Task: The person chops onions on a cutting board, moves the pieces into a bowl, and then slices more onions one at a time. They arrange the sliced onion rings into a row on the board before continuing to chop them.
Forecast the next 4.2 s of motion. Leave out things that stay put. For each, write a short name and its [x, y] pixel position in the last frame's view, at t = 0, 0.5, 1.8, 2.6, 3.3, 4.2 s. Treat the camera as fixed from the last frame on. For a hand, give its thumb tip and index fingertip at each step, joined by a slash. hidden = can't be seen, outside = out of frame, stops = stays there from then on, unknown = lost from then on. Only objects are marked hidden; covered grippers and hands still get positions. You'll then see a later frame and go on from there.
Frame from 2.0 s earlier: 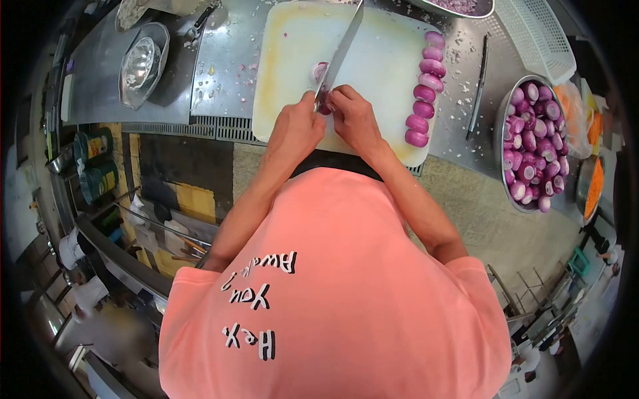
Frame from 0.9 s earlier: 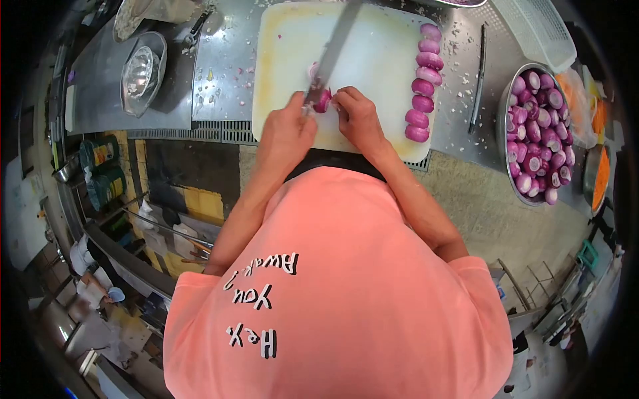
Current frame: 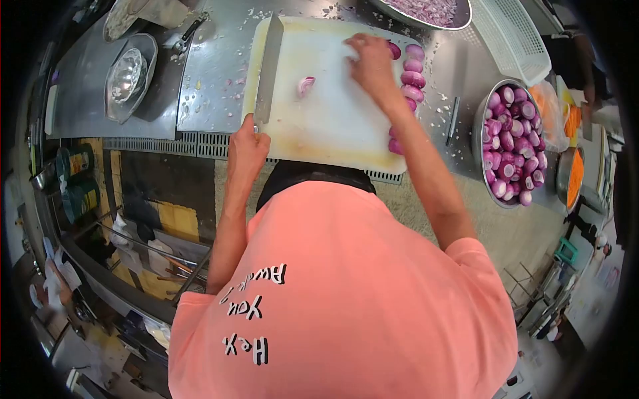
large kitchen knife: [269, 72] [281, 73] [328, 72] [283, 62] [283, 64] [292, 58]
pale purple onion half: [306, 86] [317, 112] [315, 114] [319, 102] [389, 60] [389, 60]
left hand: [262, 133]/[260, 120] [268, 135]/[265, 123] [309, 135]/[300, 126] [274, 118]/[271, 104] [273, 123]/[272, 110] [276, 117]/[270, 103]
right hand: [352, 57]/[347, 39] [321, 115]/[319, 101] [324, 116]/[320, 110] [315, 114]/[310, 105] [492, 95]/[501, 88] [329, 82]/[332, 70]

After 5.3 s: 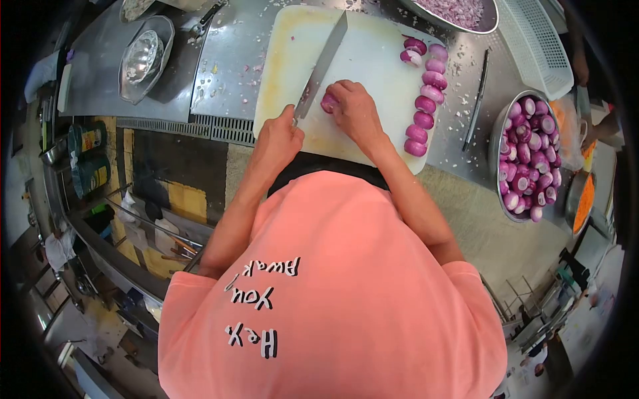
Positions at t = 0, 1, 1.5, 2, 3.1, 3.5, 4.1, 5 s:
large kitchen knife: [323, 65] [354, 58] [357, 62] [349, 56] [298, 55] [332, 76] [344, 71] [326, 70]
red onion half: [329, 102] [332, 104] [332, 102] [331, 101] [407, 70] stops
red onion half: hidden [323, 66] [323, 66] [323, 66] [332, 97] [321, 114] [325, 114] [319, 111]
left hand: [297, 125]/[292, 114] [321, 114]/[316, 106] [326, 116]/[320, 109] [318, 110]/[318, 93] [282, 115]/[278, 108] [301, 140]/[296, 126] [314, 133]/[309, 124] [291, 136]/[288, 121]
right hand: [336, 102]/[330, 89] [346, 102]/[339, 96] [348, 104]/[343, 99] [346, 103]/[344, 99] [336, 102]/[336, 86] [333, 113]/[327, 107] [337, 112]/[332, 108] [332, 110]/[326, 102]

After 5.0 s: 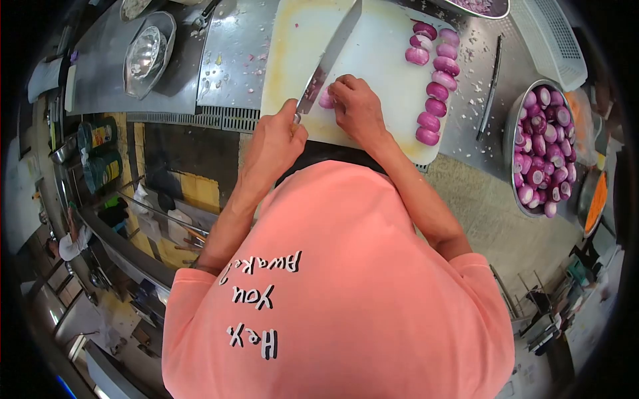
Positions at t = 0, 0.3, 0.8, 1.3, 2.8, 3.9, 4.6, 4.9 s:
large kitchen knife: [330, 56] [346, 49] [306, 37] [305, 36] [328, 65] [329, 56] [344, 51] [344, 52]
red onion half: [326, 99] [327, 100] [333, 87] [420, 73] stops
red onion half: hidden hidden hidden hidden [341, 68] [323, 97] stops
left hand: [297, 125]/[294, 110] [318, 107]/[313, 91] [294, 97]/[290, 93] [291, 95]/[293, 81] [291, 134]/[286, 126] [299, 120]/[295, 109] [314, 116]/[310, 103] [315, 117]/[312, 101]
right hand: [340, 97]/[333, 90] [341, 98]/[333, 91] [328, 103]/[323, 97] [507, 96]/[511, 82] [353, 64]/[349, 58] [334, 99]/[328, 96] [336, 103]/[329, 96] [337, 104]/[333, 98]

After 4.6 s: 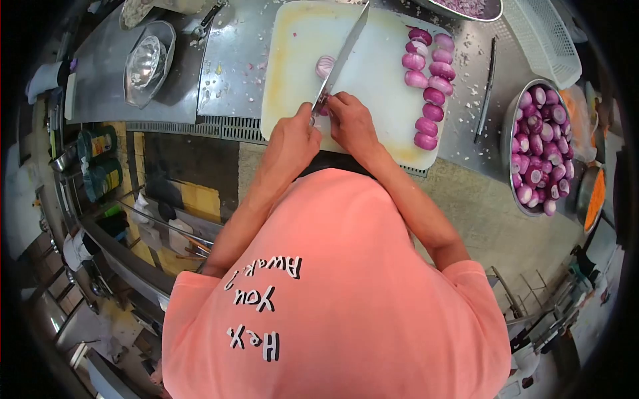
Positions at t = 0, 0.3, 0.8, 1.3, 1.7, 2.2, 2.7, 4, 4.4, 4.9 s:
large kitchen knife: [341, 60] [342, 61] [297, 52] [295, 54] [295, 55] [315, 65] [337, 57] [309, 53] stops
red onion half: [324, 107] [326, 106] [324, 101] [367, 95] [400, 93] [400, 93] [400, 93] [400, 93] [406, 97] [413, 94]
red onion half: [326, 67] [326, 67] [326, 67] [326, 67] [342, 79] [326, 108] [325, 109] [334, 109] [368, 108] [410, 108]
left hand: [313, 124]/[309, 111] [315, 125]/[312, 110] [287, 108]/[283, 98] [286, 115]/[283, 106] [284, 113]/[280, 98] [294, 129]/[287, 124] [313, 119]/[309, 108] [297, 114]/[295, 101] [296, 114]/[296, 99] [293, 112]/[293, 96]
right hand: [335, 111]/[328, 104] [336, 112]/[331, 106] [325, 112]/[320, 104] [380, 90]/[372, 75] [338, 83]/[338, 68] [325, 118]/[327, 97] [338, 107]/[330, 100] [322, 128]/[321, 122] [407, 115]/[401, 106] [529, 154]/[541, 146]

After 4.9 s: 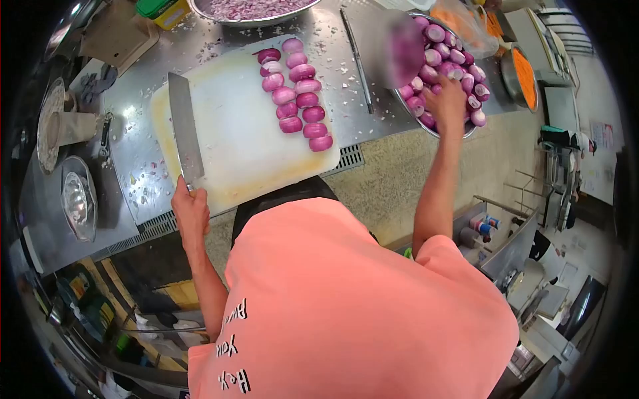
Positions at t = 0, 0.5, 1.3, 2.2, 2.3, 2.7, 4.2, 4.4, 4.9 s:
large kitchen knife: [185, 130] [183, 122] [208, 122] [203, 109] [201, 115] [213, 112] [174, 131] [173, 133] [177, 135]
red onion half: hidden [322, 79] [219, 127] [221, 160] [221, 161] [223, 159] [248, 160] [286, 137] [289, 140]
red onion half: hidden hidden hidden [204, 130] [204, 130] [204, 130] [204, 130] [204, 130] [227, 141]
left hand: [199, 188]/[193, 173] [196, 179]/[190, 165] [216, 189]/[207, 183] [208, 171]/[201, 161] [209, 186]/[200, 175] [218, 174]/[211, 164] [192, 184]/[187, 176] [192, 188]/[188, 179] [193, 192]/[187, 185]
right hand: [424, 88]/[431, 73] [308, 93]/[315, 68] [223, 117]/[220, 116] [228, 155]/[219, 153] [228, 154]/[218, 152] [231, 156]/[222, 153] [250, 173]/[242, 170] [292, 148]/[278, 140] [227, 150]/[219, 135]

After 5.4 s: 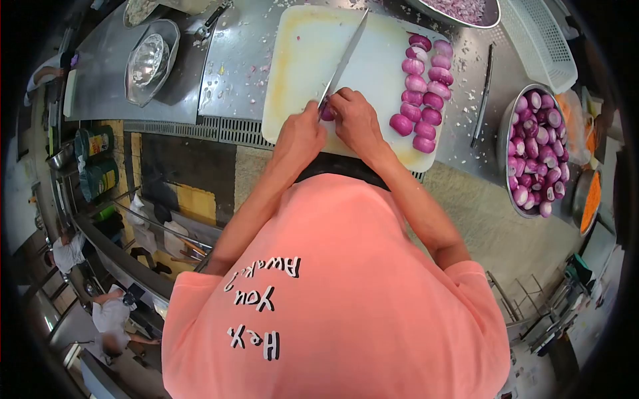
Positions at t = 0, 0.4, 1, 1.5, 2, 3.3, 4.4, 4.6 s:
large kitchen knife: [343, 61] [353, 57] [356, 62] [343, 55] [313, 49] [314, 50] [329, 68] [333, 66]
red onion half: [327, 111] [330, 111] [333, 110] [329, 108] [399, 23] [401, 30] stops
peeled red onion: hidden hidden hidden hidden hidden [341, 74] [327, 104] [327, 104]
left hand: [318, 121]/[312, 111] [323, 120]/[317, 112] [330, 122]/[321, 112] [317, 117]/[312, 105] [296, 110]/[290, 97] [291, 110]/[286, 99] [303, 128]/[297, 119] [307, 129]/[301, 118]
right hand: [339, 109]/[334, 106] [340, 111]/[337, 107] [342, 112]/[341, 111] [344, 107]/[346, 102] [397, 34]/[387, 25] [336, 89]/[350, 64] [337, 105]/[330, 95] [340, 104]/[333, 96]

